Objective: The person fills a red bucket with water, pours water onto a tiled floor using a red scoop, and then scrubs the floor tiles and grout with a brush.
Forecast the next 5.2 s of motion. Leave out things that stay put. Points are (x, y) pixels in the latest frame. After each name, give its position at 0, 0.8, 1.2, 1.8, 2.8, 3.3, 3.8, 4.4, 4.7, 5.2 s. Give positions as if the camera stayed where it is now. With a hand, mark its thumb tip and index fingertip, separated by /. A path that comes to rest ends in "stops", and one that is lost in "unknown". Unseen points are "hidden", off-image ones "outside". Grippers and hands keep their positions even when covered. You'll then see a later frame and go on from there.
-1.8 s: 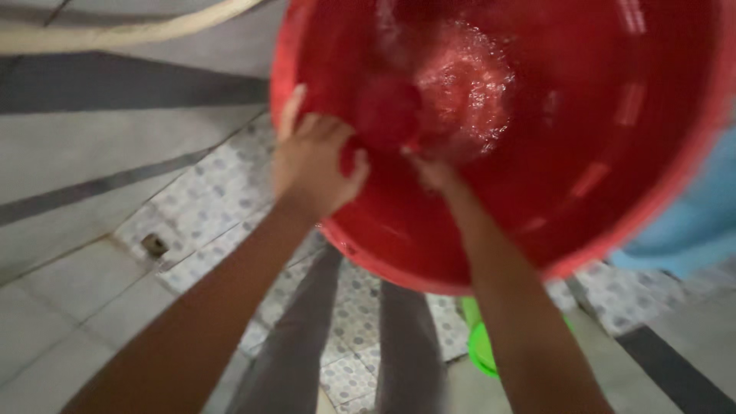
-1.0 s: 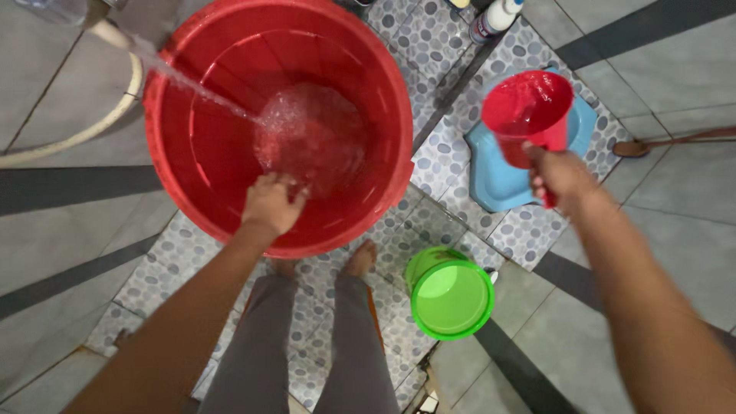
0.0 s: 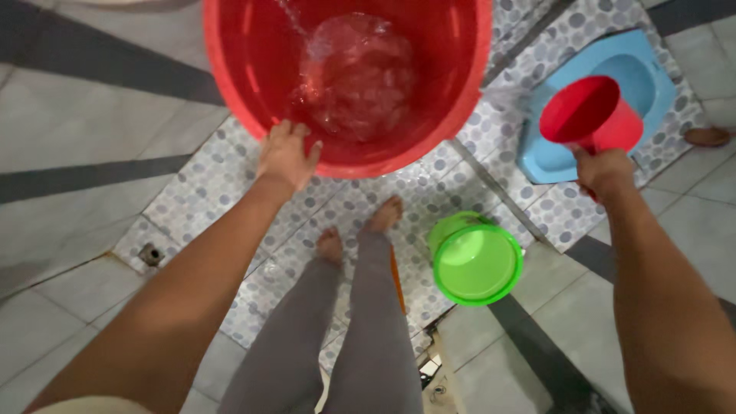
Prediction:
red plastic water scoop: (591, 117) (574, 171) (453, 194) (485, 204) (562, 134) (352, 71) (392, 69) (316, 77) (342, 40) (506, 152)
left hand: (318, 146)/(304, 132) (300, 185)/(286, 160) (287, 243)/(276, 237) (288, 271)/(287, 276) (296, 229)/(294, 225) (257, 111)/(214, 99) (248, 99)/(225, 95) (245, 100)/(223, 96) (262, 174)/(268, 172) (287, 267)/(286, 261)
right hand: (573, 143)/(579, 170) (552, 208)/(567, 211) (432, 225)/(443, 229) (480, 222)/(480, 230) (483, 185)/(517, 167) (374, 116)/(382, 94) (395, 106)/(398, 99) (349, 104)/(353, 107) (388, 92)/(392, 109) (524, 208)/(516, 229)

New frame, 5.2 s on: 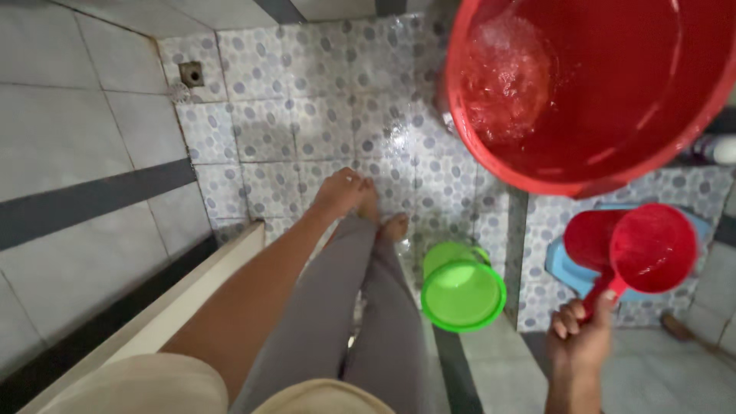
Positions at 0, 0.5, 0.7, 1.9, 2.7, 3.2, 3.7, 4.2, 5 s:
red plastic water scoop: (638, 247) (493, 252) (465, 207) (415, 190) (486, 230) (374, 144) (522, 129) (552, 101) (502, 82)
left hand: (360, 187)/(359, 182) (354, 218)/(356, 212) (344, 221)/(346, 205) (312, 215)/(314, 200) (304, 208)/(305, 217) (298, 203)/(299, 207) (327, 158)/(329, 159) (471, 40)/(446, 4) (472, 15)/outside
right hand: (615, 295)/(590, 304) (485, 264)/(484, 271) (454, 214)/(454, 221) (405, 212)/(414, 212) (439, 221)/(450, 223) (358, 191)/(375, 178) (451, 183)/(478, 170) (531, 139)/(546, 128) (478, 107)/(479, 103)

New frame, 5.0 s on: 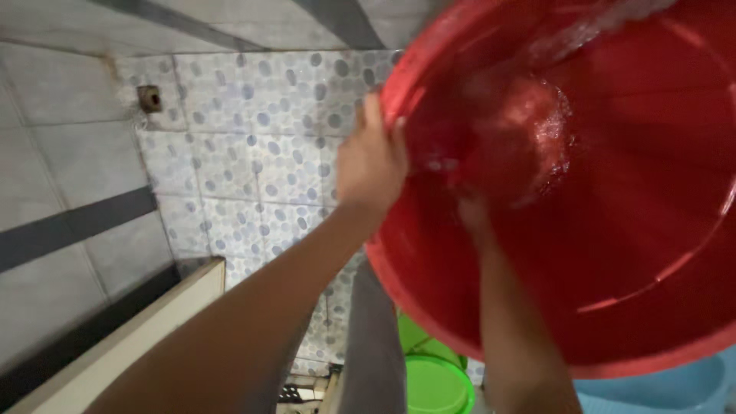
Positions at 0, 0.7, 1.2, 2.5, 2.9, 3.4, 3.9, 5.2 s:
red plastic water scoop: (489, 159) (585, 400) (407, 344) (258, 223) (263, 210) (202, 205) (525, 411) (485, 135)
left hand: (402, 122)/(381, 92) (298, 234)/(304, 225) (209, 259)/(215, 261) (158, 282)/(166, 281) (161, 273)/(171, 270) (159, 272)/(169, 268) (236, 218)/(244, 204) (419, 107)/(422, 37)
right hand: (454, 187)/(459, 180) outside (395, 372)/(387, 390) (252, 254)/(264, 257) (277, 256)/(290, 251) (194, 302)/(204, 270) (364, 371)/(403, 379) (467, 197)/(469, 184)

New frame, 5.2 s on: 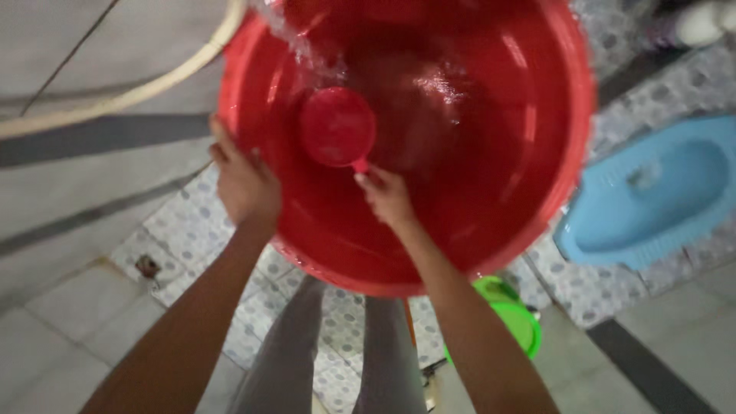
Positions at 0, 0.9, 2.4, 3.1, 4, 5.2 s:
red plastic water scoop: (338, 128) (555, 404) (445, 288) (459, 294) (424, 293) (449, 378)
left hand: (256, 153)/(210, 117) (443, 298)/(452, 267) (480, 295)/(485, 266) (478, 293)/(485, 264) (473, 285)/(482, 257) (467, 283)/(470, 248)
right hand: (360, 178)/(360, 167) outside (435, 289)/(426, 290) (441, 296)/(430, 294) (416, 301)/(408, 304) (410, 374)/(404, 372)

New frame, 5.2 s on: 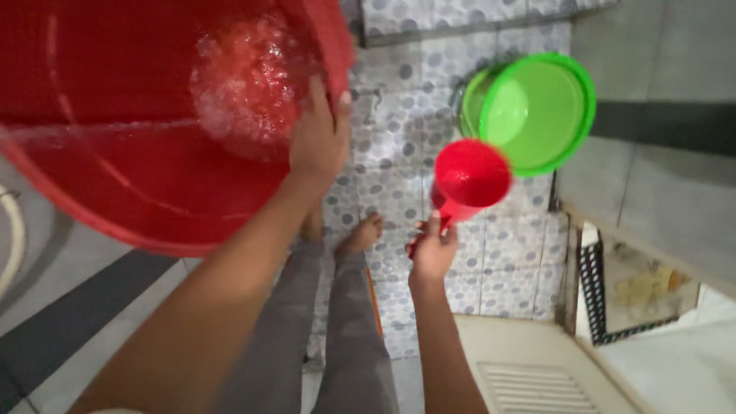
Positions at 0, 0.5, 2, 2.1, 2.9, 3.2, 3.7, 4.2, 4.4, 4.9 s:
red plastic water scoop: (470, 179) (132, 60) (169, 72) (199, 57) (477, 232) (562, 259) (621, 304) (585, 338) (604, 351) (629, 384)
left hand: (341, 101)/(314, 78) (128, 184)/(116, 173) (154, 160)/(146, 151) (179, 150)/(177, 145) (338, 126)/(300, 89) (332, 125)/(294, 84) (333, 128)/(296, 80) (448, 225)/(456, 198) (455, 238)/(460, 217) (446, 245)/(446, 229)
right hand: (437, 214)/(435, 218) (203, 131)/(208, 93) (231, 171)/(232, 170) (253, 172)/(250, 168) (481, 245)/(474, 256) (556, 269)/(553, 279) (610, 310)/(606, 318) (578, 353)/(572, 362) (594, 363)/(592, 368) (601, 392)/(605, 400)

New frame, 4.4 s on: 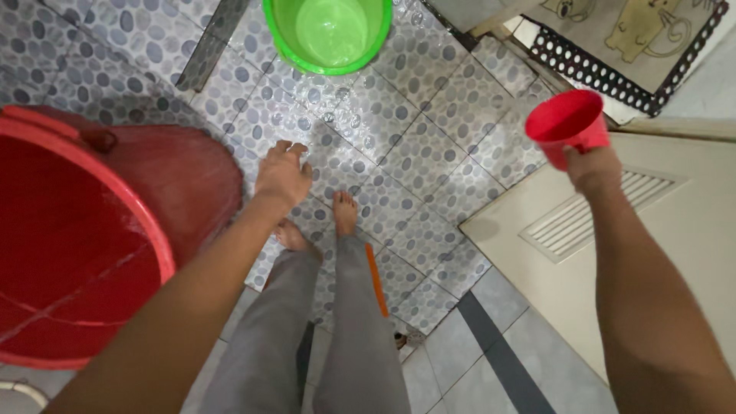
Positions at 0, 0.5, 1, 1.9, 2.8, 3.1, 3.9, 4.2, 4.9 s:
red plastic water scoop: (568, 128) (627, 134) (563, 158) (35, 43) (129, 181) (133, 159) (74, 323) (109, 352) (453, 313)
cream door with vent: (627, 241) (627, 241) (627, 241) (627, 241) (627, 241) (627, 241) (627, 241) (627, 241) outside
left hand: (307, 167)/(302, 147) (317, 178)/(312, 165) (303, 180)/(298, 168) (62, 230)/(7, 223) (121, 339)/(69, 362) (128, 337)/(73, 359) (133, 347)/(114, 373) (354, 316)/(353, 328) (537, 284)/(542, 287)
right hand: (565, 148)/(574, 153) (603, 166)/(620, 169) (553, 195)/(568, 189) (135, 128)/(148, 109) (144, 166)/(142, 159) (170, 157)/(166, 148) (78, 287)/(90, 277) (129, 307)/(137, 294) (450, 304)/(434, 292)

